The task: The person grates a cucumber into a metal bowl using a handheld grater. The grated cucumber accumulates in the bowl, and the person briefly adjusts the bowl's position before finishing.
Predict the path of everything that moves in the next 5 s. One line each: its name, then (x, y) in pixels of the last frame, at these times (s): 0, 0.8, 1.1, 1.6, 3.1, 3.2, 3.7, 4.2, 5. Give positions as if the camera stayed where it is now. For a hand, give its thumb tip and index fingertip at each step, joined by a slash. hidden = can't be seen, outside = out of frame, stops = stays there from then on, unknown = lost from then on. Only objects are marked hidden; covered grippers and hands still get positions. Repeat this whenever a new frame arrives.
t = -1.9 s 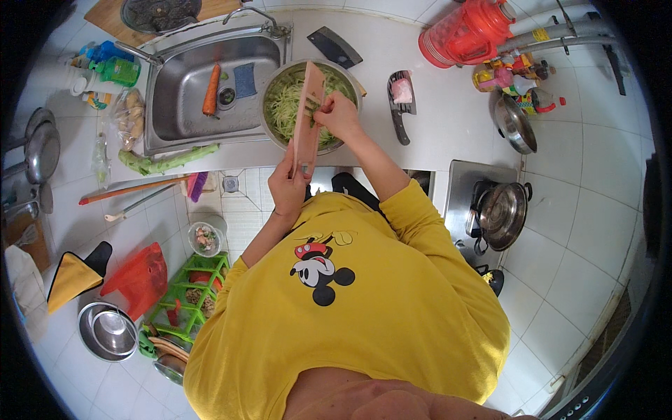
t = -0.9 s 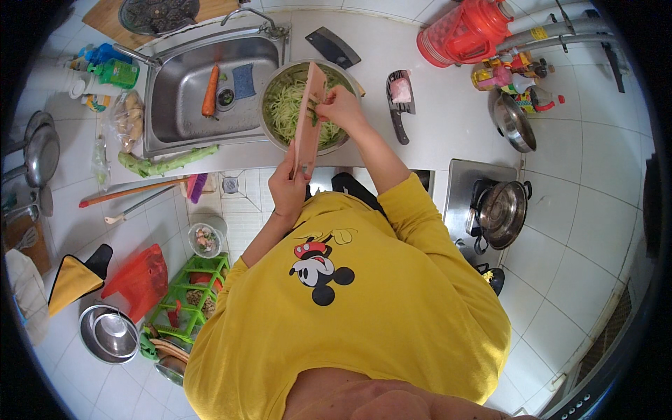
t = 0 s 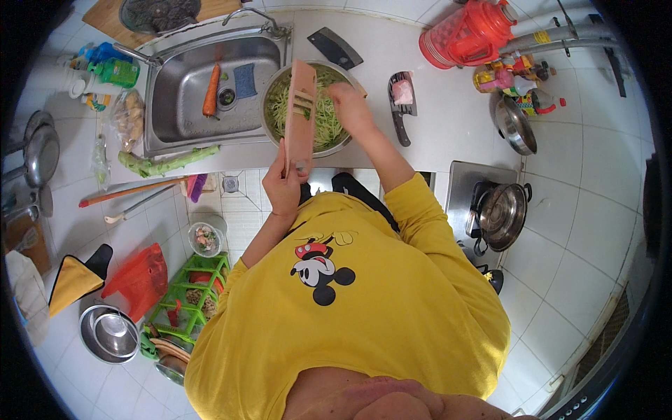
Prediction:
pink handheld grater: (300, 118) (288, 116) (298, 120) (316, 110) (312, 116) (314, 117) (304, 115) (281, 119) (298, 110)
left hand: (293, 162)/(284, 141) (280, 153)/(270, 136) (288, 149)/(280, 134) (327, 170)/(322, 134) (275, 160)/(283, 146) (276, 161)/(284, 148) (266, 164)/(272, 150) (251, 168)/(259, 156) (277, 165)/(277, 149)
right hand: (328, 93)/(329, 84) (329, 118)/(335, 97) (314, 132)/(314, 118) (305, 115)/(288, 113) (334, 100)/(326, 86) (333, 100)/(323, 88) (326, 111)/(320, 101) (320, 107)/(320, 98) (339, 117)/(328, 107)

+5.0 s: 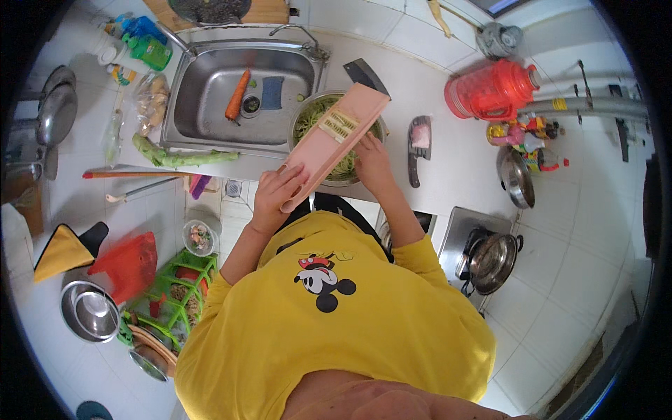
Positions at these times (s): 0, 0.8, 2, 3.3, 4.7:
pink handheld grater: (333, 142) (304, 145) (215, 100) (223, 98) (223, 98)
left hand: (300, 188)/(305, 174) (271, 170)/(287, 161) (201, 107)/(211, 97) (249, 116)/(249, 114) (263, 133)/(261, 121)
right hand: (362, 152)/(354, 140) (335, 134)/(335, 129) (335, 161)/(340, 158) (332, 159)/(331, 149) outside

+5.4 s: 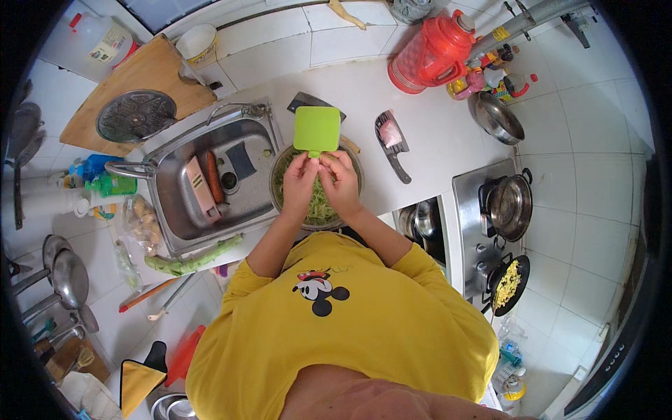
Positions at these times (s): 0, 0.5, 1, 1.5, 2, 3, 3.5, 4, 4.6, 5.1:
clear seasoning box with green lid: (316, 129) (258, 156) (237, 196) (270, 191) (278, 193) (288, 188) (294, 186) (290, 176) (243, 189) (238, 196)
small clear plastic spoon: hidden hidden hidden hidden (281, 190) (297, 184) (299, 181) (310, 172) (331, 171) (363, 190)
left hand: (313, 160)/(317, 152) (268, 172)/(279, 173) (245, 216)/(244, 211) (279, 211)/(279, 203) (284, 214)/(283, 205) (289, 211)/(288, 205) (289, 209)/(290, 202) (286, 197)/(289, 192) (242, 208)/(247, 205) (241, 215)/(244, 212)
right hand: (321, 166)/(319, 157) (299, 189)/(285, 181) (334, 185)/(327, 180) (290, 176)/(275, 166) (290, 196)/(287, 189) (312, 189)/(306, 184) (321, 185)/(315, 182) (335, 178)/(328, 175) (350, 179)/(346, 174) (378, 195)/(373, 191)

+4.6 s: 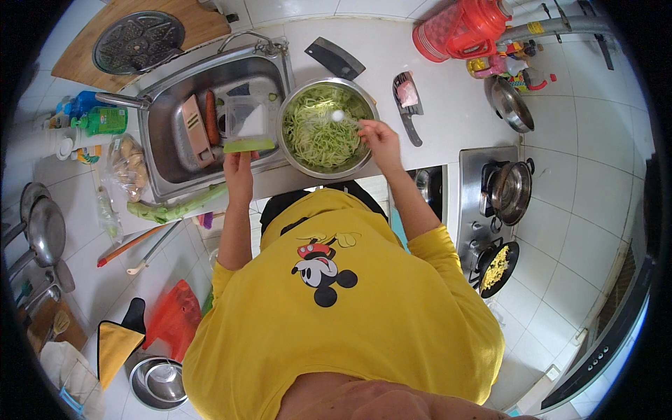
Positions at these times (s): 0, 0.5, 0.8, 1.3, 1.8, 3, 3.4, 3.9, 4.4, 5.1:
metal bowl of grated cucumber: (328, 128) (328, 128) (328, 128) (328, 128) (328, 128) (327, 129) (325, 105) (309, 95) (301, 114) (297, 113)
clear seasoning box with green lid: (250, 124) (243, 131) (248, 128) (251, 132) (287, 130) outside stops
small clear plastic spoon: (345, 119) (375, 144) (358, 123) (372, 121) (322, 122) hidden hidden hidden hidden hidden
left hand: (244, 147)/(249, 144) (241, 155)/(245, 151) (244, 153)/(246, 147) (247, 159)/(247, 151) (277, 156)/(278, 147) (288, 38)/(276, 32) (271, 134)/(266, 119) (251, 144)/(240, 119) (251, 155)/(242, 136) (245, 169)/(238, 146)
right hand: (365, 130)/(360, 124) (390, 151)/(385, 146) (377, 135)/(373, 128) (385, 138)/(384, 127) (344, 140)/(341, 132) (358, 153)/(363, 146) (367, 136)/(370, 126) (359, 121)/(360, 108) (353, 132)/(354, 124) (349, 129)/(348, 122)

